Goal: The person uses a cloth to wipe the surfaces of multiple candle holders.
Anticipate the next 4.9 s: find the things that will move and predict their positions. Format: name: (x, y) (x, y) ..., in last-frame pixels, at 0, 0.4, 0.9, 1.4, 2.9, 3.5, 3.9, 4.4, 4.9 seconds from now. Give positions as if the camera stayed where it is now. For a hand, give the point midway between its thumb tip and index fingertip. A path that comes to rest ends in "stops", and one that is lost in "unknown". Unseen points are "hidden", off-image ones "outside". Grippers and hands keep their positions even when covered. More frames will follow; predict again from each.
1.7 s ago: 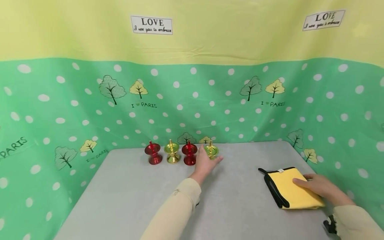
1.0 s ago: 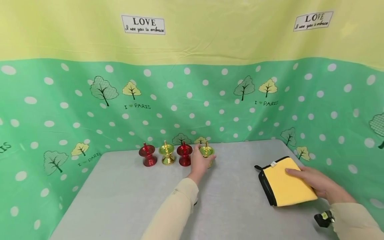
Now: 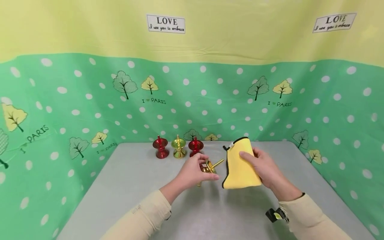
gold candle holder: (207, 169) (203, 170) (202, 175) (203, 175) (204, 179) (202, 177) (204, 178) (200, 177) (202, 176)
yellow cloth with black trim: (240, 165) (219, 175) (225, 182) (226, 181) (217, 181) (215, 184) (218, 181) (213, 182) (215, 180)
left hand: (213, 168) (210, 175) (211, 179) (211, 179) (206, 169) (205, 167) (204, 167) (203, 165) (203, 164)
right hand: (237, 152) (211, 171) (208, 179) (209, 178) (213, 176) (210, 181) (213, 179) (209, 181) (211, 179)

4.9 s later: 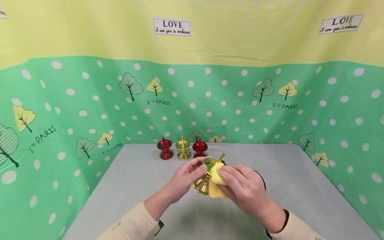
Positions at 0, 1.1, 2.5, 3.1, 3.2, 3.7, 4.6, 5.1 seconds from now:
gold candle holder: (206, 177) (208, 159) (212, 160) (211, 160) (213, 159) (214, 160) (212, 160) (210, 159)
yellow cloth with black trim: (220, 181) (221, 168) (226, 171) (226, 172) (229, 177) stops
right hand: (217, 180) (215, 165) (221, 165) (219, 162) stops

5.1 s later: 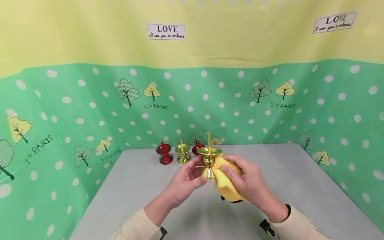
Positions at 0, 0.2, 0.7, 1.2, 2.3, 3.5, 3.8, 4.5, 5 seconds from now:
gold candle holder: (209, 162) (212, 163) (209, 160) (210, 161) (207, 160) (207, 160) (207, 161) (208, 161) (206, 170)
right hand: (221, 164) (222, 164) (219, 165) (220, 164) (218, 165) (217, 163) (217, 163) (218, 165) (215, 176)

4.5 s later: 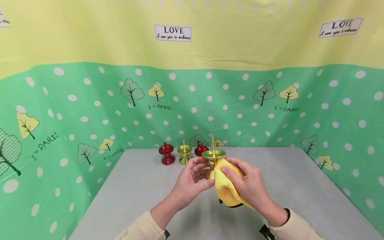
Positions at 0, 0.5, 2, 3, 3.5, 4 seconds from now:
gold candle holder: (213, 162) (211, 171) (232, 155) stops
red candle holder: (200, 151) (200, 151) (200, 151) (200, 151) (203, 154) (210, 168)
yellow cloth with black trim: (229, 183) (225, 185) (270, 191) (264, 191) (266, 192) (253, 178)
left hand: (209, 168) (208, 167) (231, 154) (197, 158) (200, 153) (215, 166)
right hand: (222, 167) (219, 178) (263, 176) (257, 175) (258, 177) (243, 172)

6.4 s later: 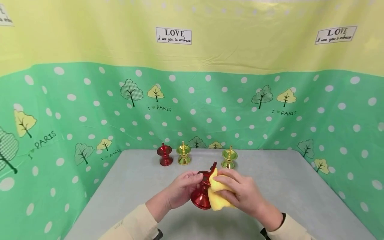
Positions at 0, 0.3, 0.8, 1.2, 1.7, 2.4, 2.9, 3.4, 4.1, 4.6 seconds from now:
red candle holder: (203, 189) (209, 182) (205, 185) (203, 181) (202, 183) (201, 184) (203, 183) (213, 172) (211, 162) (211, 161)
yellow cloth with black trim: (220, 191) (221, 183) (220, 188) (216, 187) (216, 188) (218, 193) (217, 191) (229, 179) (224, 182) (225, 179)
left hand: (207, 179) (206, 170) (206, 170) (206, 171) (206, 171) (204, 174) (204, 174) (210, 173) (209, 166) (208, 164)
right hand: (214, 186) (217, 179) (215, 184) (212, 183) (212, 185) (214, 189) (215, 188) (227, 168) (219, 166) (220, 163)

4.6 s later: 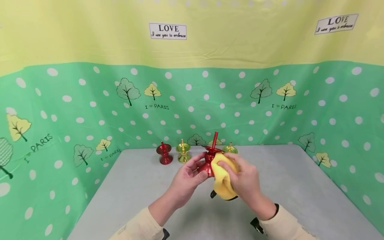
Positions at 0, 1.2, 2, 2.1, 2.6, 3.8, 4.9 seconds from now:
right hand: (218, 161) (220, 162) (221, 159) (221, 160) (219, 160) (215, 162) (212, 169)

